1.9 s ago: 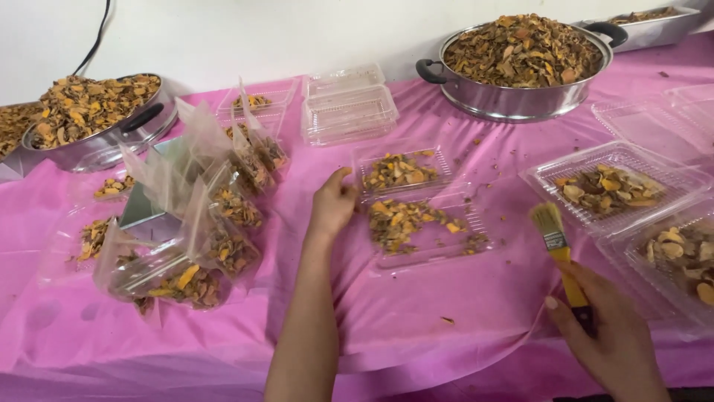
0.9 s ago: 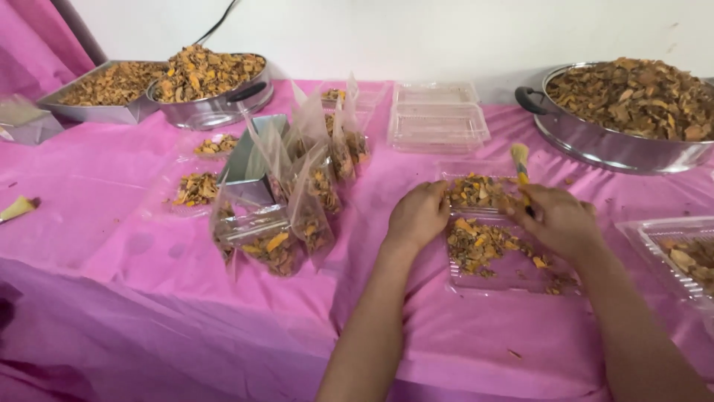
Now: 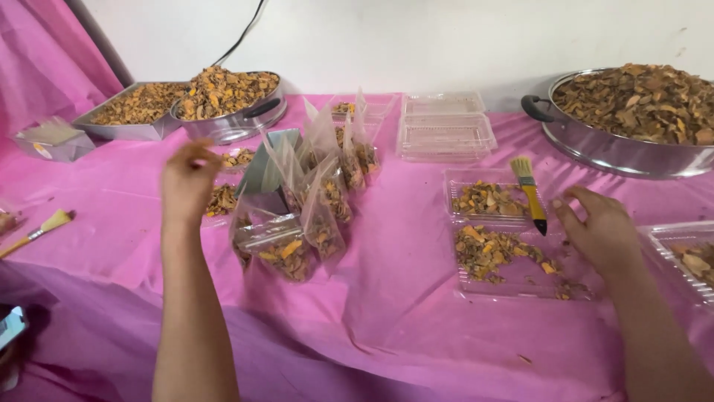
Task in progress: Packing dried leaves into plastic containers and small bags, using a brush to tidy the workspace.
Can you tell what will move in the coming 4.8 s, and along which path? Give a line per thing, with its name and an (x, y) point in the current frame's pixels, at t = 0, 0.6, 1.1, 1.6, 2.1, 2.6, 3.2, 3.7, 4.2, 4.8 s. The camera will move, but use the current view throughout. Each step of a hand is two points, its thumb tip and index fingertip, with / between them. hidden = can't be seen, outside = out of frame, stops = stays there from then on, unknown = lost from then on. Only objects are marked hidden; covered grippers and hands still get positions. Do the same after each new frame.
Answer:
small clear zip bag: hidden hidden (473, 109) (522, 140) (491, 168) (497, 191) (503, 228) (549, 255) (563, 243) (556, 247)
left hand: (214, 158)/(215, 152) (220, 151)/(227, 152) (427, 102)/(436, 84) (486, 190)/(478, 155) (458, 186)/(492, 158) (464, 203)/(502, 166) (479, 242)/(525, 204) (529, 302)/(583, 236) (526, 285)/(573, 234) (514, 300)/(567, 232)
right hand: (555, 203)/(562, 197) (552, 204)/(553, 200) (524, 198)/(550, 165) (504, 215)/(532, 180) (482, 247)/(488, 219) (564, 217)/(576, 166) (537, 216)/(581, 185) (582, 248)/(561, 235) (624, 257)/(615, 235) (631, 278)/(625, 228)

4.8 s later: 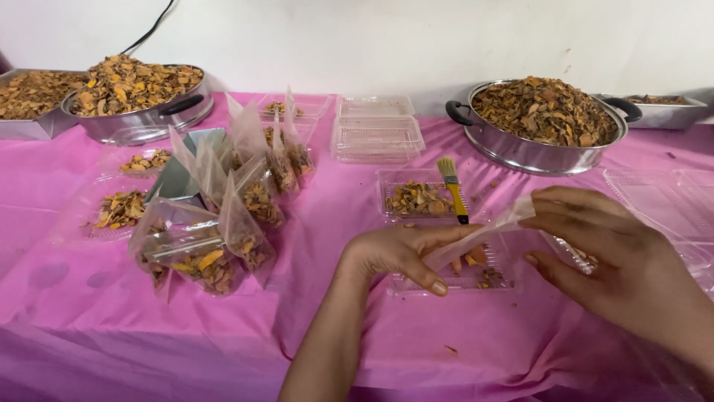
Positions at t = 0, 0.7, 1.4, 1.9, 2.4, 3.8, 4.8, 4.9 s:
small clear zip bag: (474, 239) (481, 257) (502, 240) (533, 293) (467, 269) (357, 243) (399, 242) (407, 241)
portion of dried leaves: (427, 233) (427, 233) (427, 233) (427, 233) (427, 233) (434, 256) (448, 238) (447, 236)
left hand: (440, 291)/(484, 224) (487, 284)/(518, 239) (469, 301)/(513, 219) (487, 286)/(515, 218) (493, 288)/(516, 248) (404, 279)/(388, 223) (439, 269)/(417, 214) (440, 267)/(420, 211)
right hand: (533, 263)/(527, 219) (500, 283)/(484, 270) (566, 240)/(534, 222) (597, 272)/(560, 271) (513, 273)/(486, 268) (439, 267)/(427, 243) (447, 235)/(436, 206) (444, 229)/(437, 209)

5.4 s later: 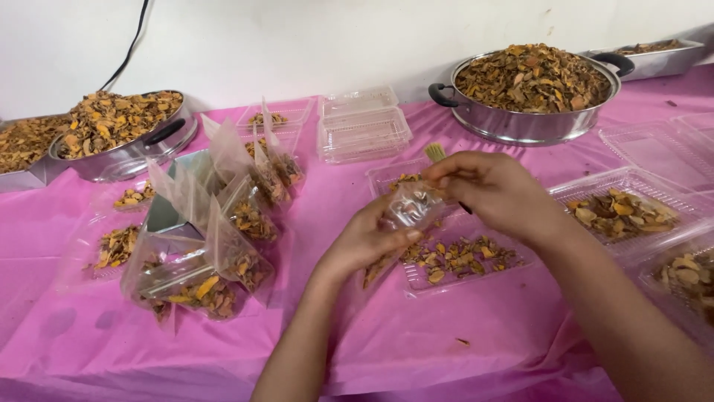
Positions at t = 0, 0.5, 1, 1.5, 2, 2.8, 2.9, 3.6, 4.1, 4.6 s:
small clear zip bag: (388, 240) (379, 265) (370, 265) (378, 236) (378, 240) (394, 239) (395, 241) (378, 256) (376, 245) (377, 245)
left hand: (423, 240)/(415, 204) (411, 236)/(408, 252) (414, 234)/(406, 253) (414, 252)/(395, 205) (433, 265)/(410, 211) (436, 250)/(415, 194) (435, 251)/(418, 195) (418, 229)/(411, 219) (414, 210)/(409, 217) (411, 214)/(397, 227)
right hand: (450, 193)/(430, 186) (479, 271)/(475, 238) (431, 283)/(412, 242) (446, 253)/(429, 239) (436, 231)/(422, 215) (449, 208)/(415, 187) (449, 204)/(415, 189) (438, 273)/(430, 245) (408, 245)/(401, 234) (492, 248)/(474, 235)

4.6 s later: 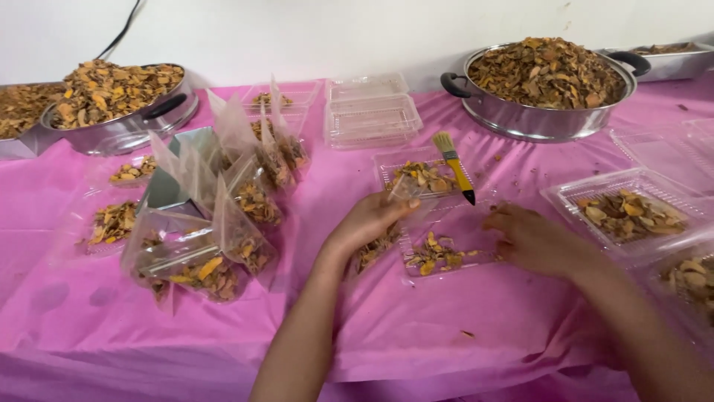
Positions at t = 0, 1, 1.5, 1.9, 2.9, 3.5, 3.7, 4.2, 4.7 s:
small clear zip bag: (379, 237) (375, 246) (373, 245) (371, 247) (384, 240) (373, 223) (384, 233) stops
portion of dried leaves: (375, 247) (368, 256) (368, 253) (367, 254) (365, 258) (367, 237) (378, 243) stops
left hand: (416, 207)/(400, 219) (417, 220)/(402, 227) (412, 214)/(401, 230) (414, 213)/(405, 231) (430, 256)/(431, 213) (391, 184)/(400, 188) (407, 199)/(405, 206) (415, 204)/(407, 219) (410, 200)/(406, 215)
right hand: (493, 245)/(475, 231) (457, 268)/(446, 258) (445, 280)/(433, 264) (426, 290)/(412, 242) (440, 228)/(430, 209) (447, 224)/(433, 212) (433, 249)/(421, 240) (481, 276)/(470, 270) (445, 272)/(437, 267)

